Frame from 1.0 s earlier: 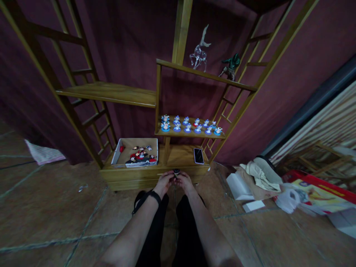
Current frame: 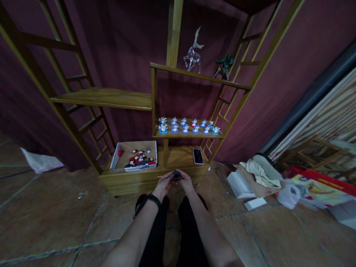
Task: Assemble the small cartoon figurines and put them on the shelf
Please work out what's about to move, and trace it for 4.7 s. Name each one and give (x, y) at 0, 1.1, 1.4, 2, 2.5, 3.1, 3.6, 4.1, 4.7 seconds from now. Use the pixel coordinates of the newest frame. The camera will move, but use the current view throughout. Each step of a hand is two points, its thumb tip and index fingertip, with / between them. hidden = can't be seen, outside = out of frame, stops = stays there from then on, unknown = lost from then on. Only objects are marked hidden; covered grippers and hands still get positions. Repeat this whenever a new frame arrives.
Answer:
black-haired cartoon figurine with two buns: (176, 176) (174, 175) (174, 174) (175, 174) (176, 173) (176, 174) (176, 175) (175, 172) (166, 174)
right hand: (177, 180)/(176, 171) (177, 175)/(176, 174) (177, 174)/(176, 173) (177, 175)/(176, 174) (177, 174)/(177, 172) (176, 178)/(176, 174) (176, 178)/(176, 175) (177, 178)/(175, 174) (173, 180)/(170, 175)

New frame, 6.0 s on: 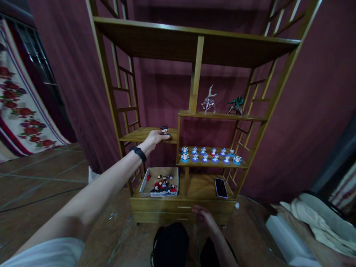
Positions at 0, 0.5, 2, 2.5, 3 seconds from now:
black-haired cartoon figurine with two buns: (164, 132) (171, 131) (170, 132) (172, 132) (173, 133)
left hand: (172, 138)/(169, 136) (178, 137)/(176, 133) stops

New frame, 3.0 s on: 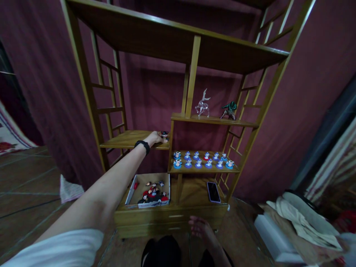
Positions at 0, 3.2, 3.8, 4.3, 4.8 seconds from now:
small dark cartoon figurine: (145, 198) hidden hidden (186, 205) (185, 206)
left hand: (169, 143)/(166, 140) (153, 185)/(153, 186) (185, 205)/(181, 204) unknown
right hand: (195, 221)/(192, 219) (180, 222)/(177, 221) (178, 208)/(177, 205) (182, 202)/(182, 200) (183, 203)/(184, 202)

